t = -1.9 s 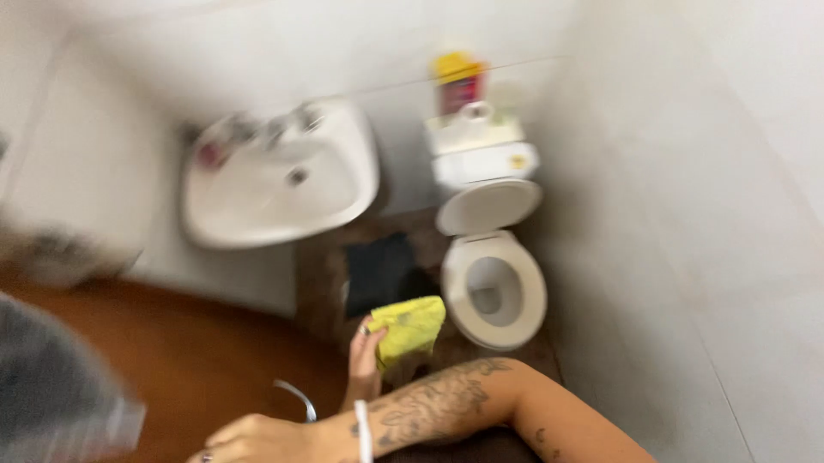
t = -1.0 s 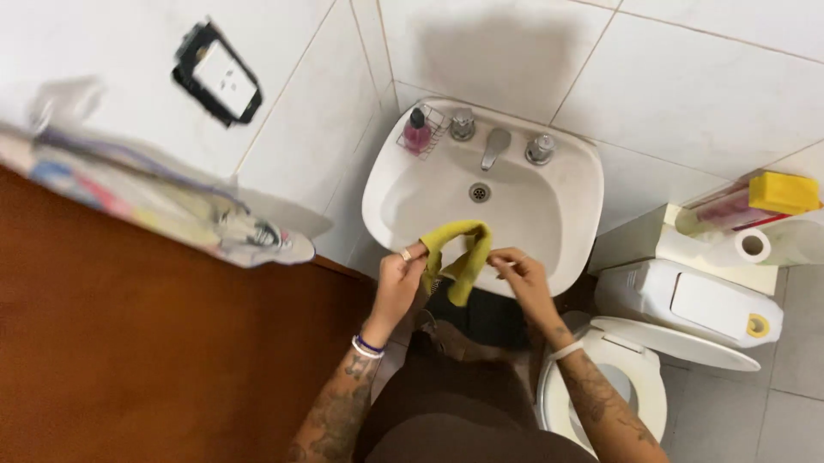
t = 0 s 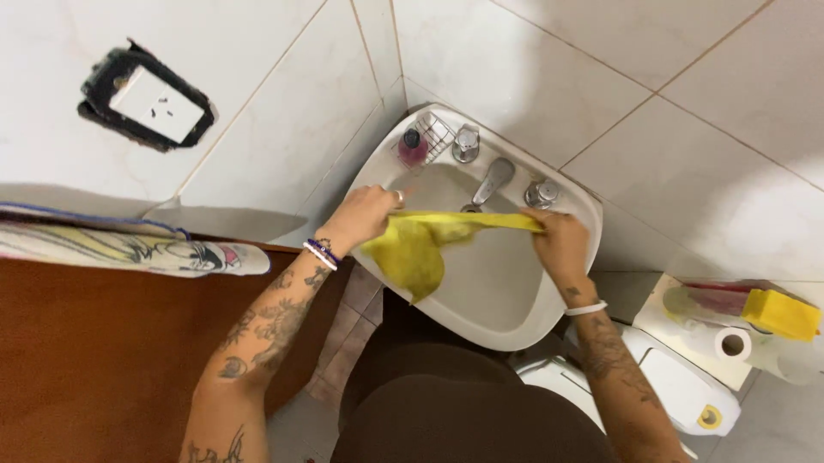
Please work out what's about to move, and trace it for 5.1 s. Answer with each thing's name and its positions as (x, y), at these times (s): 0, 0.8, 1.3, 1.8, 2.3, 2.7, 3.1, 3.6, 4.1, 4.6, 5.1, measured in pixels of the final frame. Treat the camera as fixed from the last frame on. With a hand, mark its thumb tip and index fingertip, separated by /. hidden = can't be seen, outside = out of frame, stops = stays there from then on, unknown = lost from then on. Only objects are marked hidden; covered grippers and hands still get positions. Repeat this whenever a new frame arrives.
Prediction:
yellow cleaning cloth: (418, 247) (425, 231) (425, 231) (425, 231) (425, 231) (425, 231) (425, 231) (436, 247) (432, 237) (456, 237) (491, 223)
chrome tap knob: (542, 194) (522, 168) (519, 173) (523, 176) stops
left hand: (385, 220)/(394, 216) (385, 265)/(391, 262) (378, 257)/(379, 235) (532, 324)/(538, 302) (417, 191)/(436, 187) (391, 167)/(396, 163) (342, 139)/(361, 160) (410, 239)/(393, 224) (388, 241)/(386, 209) (431, 231)/(430, 193) (470, 199)/(468, 194)
right hand: (538, 230)/(520, 210) (507, 178)/(541, 169) (522, 204)/(524, 195) (482, 156)/(473, 149) (439, 232)/(432, 226) (366, 318)/(365, 304) (411, 271)/(395, 258) (473, 271)/(484, 240) (460, 256)/(472, 229) (487, 243)/(483, 234) (525, 215)/(520, 214)

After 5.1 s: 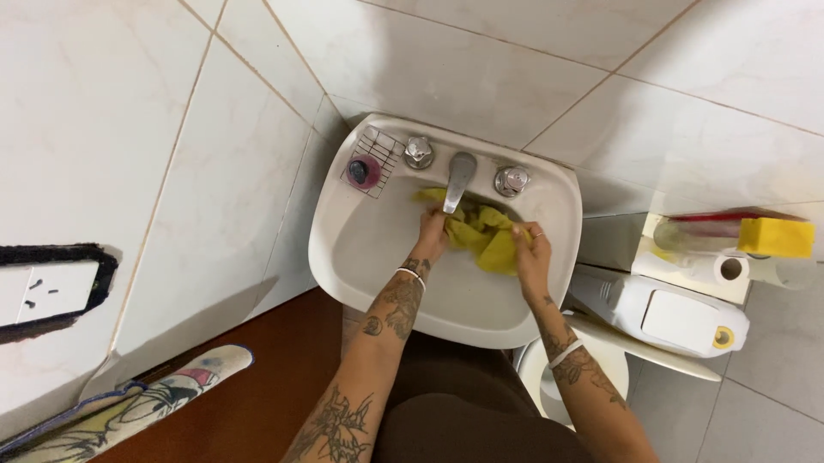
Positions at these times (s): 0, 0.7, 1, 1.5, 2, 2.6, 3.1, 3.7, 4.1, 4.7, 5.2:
yellow cleaning cloth: (479, 234) (434, 221) (438, 215) (446, 215) (434, 213) (431, 219) (439, 226) (440, 221) (437, 247) (439, 262) (440, 267)
left hand: (452, 208)/(449, 202) (436, 205)/(445, 221) (427, 191)/(428, 209) (430, 189)/(438, 203) (433, 199)/(417, 205) (465, 215)/(459, 215) (448, 206)/(440, 221) (453, 218)/(441, 211) (469, 251)/(441, 229) (439, 273)/(436, 258) (451, 268)/(443, 245)
right hand: (514, 229)/(508, 227) (441, 196)/(442, 199) (451, 198)/(448, 204) (456, 197)/(449, 202) (453, 201)/(444, 206) (448, 209)/(441, 213) (469, 204)/(471, 211) (450, 203)/(449, 200) (428, 222)/(432, 212) (457, 228)/(449, 227) (466, 218)/(452, 222)

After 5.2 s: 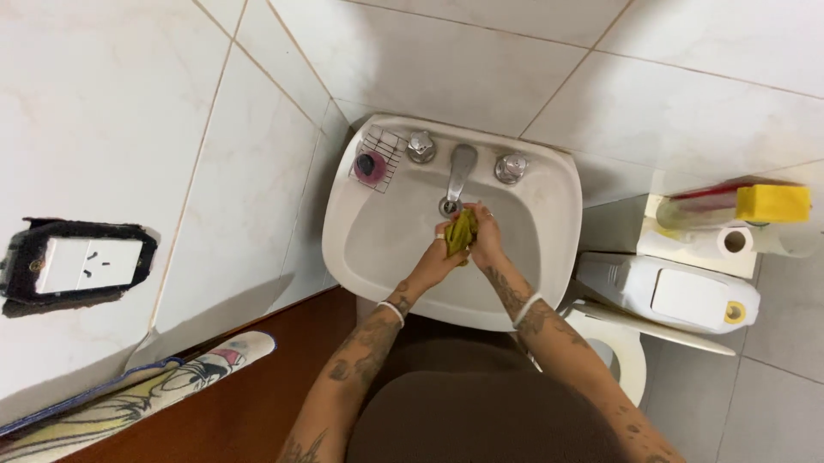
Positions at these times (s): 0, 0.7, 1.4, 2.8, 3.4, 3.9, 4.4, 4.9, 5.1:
yellow cleaning cloth: (461, 231) (452, 245) (446, 236) (464, 194) (462, 210) (434, 251) stops
small clear bottle of yellow liquid: (672, 221) (672, 221) (672, 221) (672, 221) (672, 221) (672, 221) (672, 221) (668, 225) (604, 221)
white pump top with tube: hidden hidden hidden hidden hidden hidden hidden (698, 233) (639, 225)
left hand: (469, 247)/(459, 226) (418, 242)/(427, 242) (434, 257)/(429, 242) (393, 197)/(397, 187) (390, 222)/(392, 215) (394, 287)/(393, 281) (401, 294)/(403, 291) (409, 288)/(409, 283) (452, 267)/(457, 259)
right hand: (479, 202)/(466, 207) (465, 261)/(469, 238) (468, 245)/(462, 232) (539, 163)/(547, 169) (540, 207)/(537, 207) (629, 257)/(633, 258) (685, 231)/(701, 231) (689, 233)/(699, 231) (635, 228)/(651, 221)

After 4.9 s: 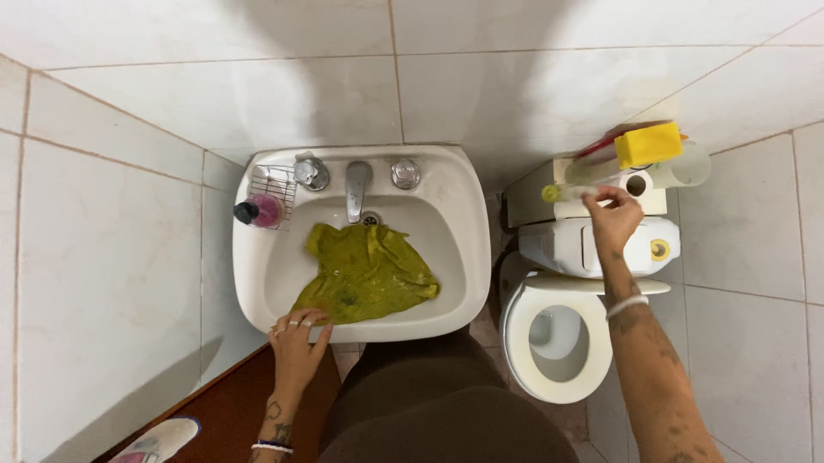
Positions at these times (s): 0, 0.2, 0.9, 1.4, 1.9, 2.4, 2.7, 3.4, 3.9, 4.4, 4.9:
yellow cleaning cloth: (364, 273) (364, 273) (364, 273) (364, 273) (353, 277) (339, 289) (330, 293) (356, 272) (358, 274) (372, 265) (372, 265)
small clear bottle of yellow liquid: (563, 193) (492, 210) (361, 270) (378, 291) (366, 295) (345, 290) (360, 281) (360, 272) (350, 268) (377, 275) (369, 284)
white pump top with tube: (591, 193) (525, 205) (349, 244) (365, 283) (348, 288) (331, 276) (346, 277) (346, 264) (341, 256) (373, 252) (359, 274)
left hand: (330, 325)/(331, 318) (358, 296)/(362, 285) (348, 251)/(390, 262) (297, 285)/(312, 278) (272, 335)/(284, 326) (283, 332)/(292, 324) (297, 331)/(287, 321) (315, 310)/(310, 311) (313, 322)/(293, 306) (400, 283)/(383, 261) (395, 280)/(379, 266)
right hand: (583, 195)/(592, 191) (522, 209)/(535, 199) (349, 282)/(323, 212) (384, 298)/(352, 273) (365, 302)/(336, 288) (336, 298)/(321, 262) (356, 282)/(335, 269) (357, 272)/(336, 259) (345, 272)/(343, 239) (372, 260)/(366, 249) (355, 271)/(347, 264)

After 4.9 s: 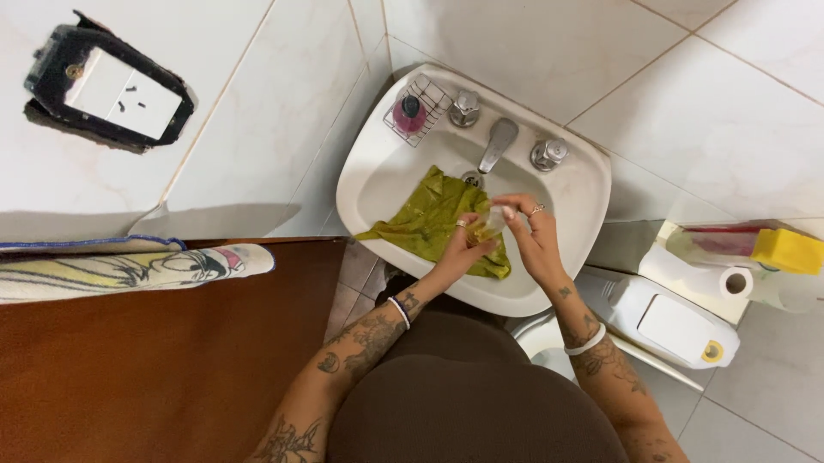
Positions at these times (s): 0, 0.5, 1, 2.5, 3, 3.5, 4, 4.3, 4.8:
small clear bottle of yellow liquid: (485, 229) (489, 230) (489, 237) (427, 215) (426, 213) (418, 217) (408, 217) (401, 215) (441, 219)
white pump top with tube: (503, 212) (515, 210) (515, 216) (499, 258) (506, 268) (509, 270) (512, 271) stops
left hand: (494, 240)/(484, 221) (498, 243)/(485, 225) (475, 221)/(484, 232) (436, 220)/(428, 200) (423, 223)/(433, 201) (408, 223)/(422, 208) (397, 224)/(414, 212) (394, 226)/(409, 210) (434, 227)/(449, 209)
right hand: (504, 207)/(494, 197) (502, 220)/(510, 196) (498, 236)/(512, 191) (494, 263)/(503, 251) (502, 276)/(508, 262) (505, 278)/(510, 264) stops

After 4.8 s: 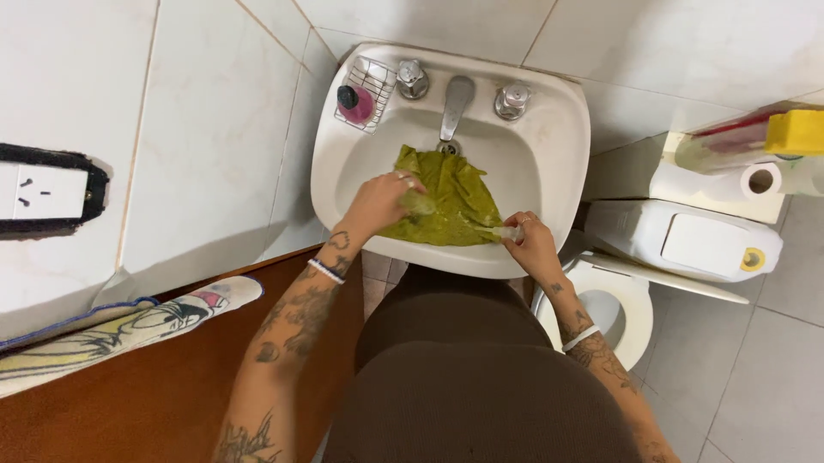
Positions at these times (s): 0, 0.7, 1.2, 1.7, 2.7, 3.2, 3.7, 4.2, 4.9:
small clear bottle of yellow liquid: (415, 202) (416, 174) (429, 190) (429, 199) (407, 199) (409, 193) (417, 190) (431, 190) (432, 197)
white pump top with tube: (509, 233) (517, 229) (514, 224) (513, 219) (466, 195) (468, 191) (453, 187) (463, 184) (459, 194)
left hand: (410, 212)/(420, 190) (409, 188)/(417, 167) (428, 202)/(430, 176) (421, 206)/(424, 185) (394, 193)/(406, 202) (392, 187)/(402, 200) (400, 183)/(410, 194) (413, 188)/(422, 190) (414, 194)/(425, 201)
right hand: (505, 241)/(508, 228) (512, 240)/(515, 225) (514, 234)/(513, 219) (505, 229)/(510, 212) (458, 205)/(461, 186) (457, 201)/(460, 183) (446, 197)/(444, 178) (451, 181)/(466, 173) (451, 208)/(442, 184)

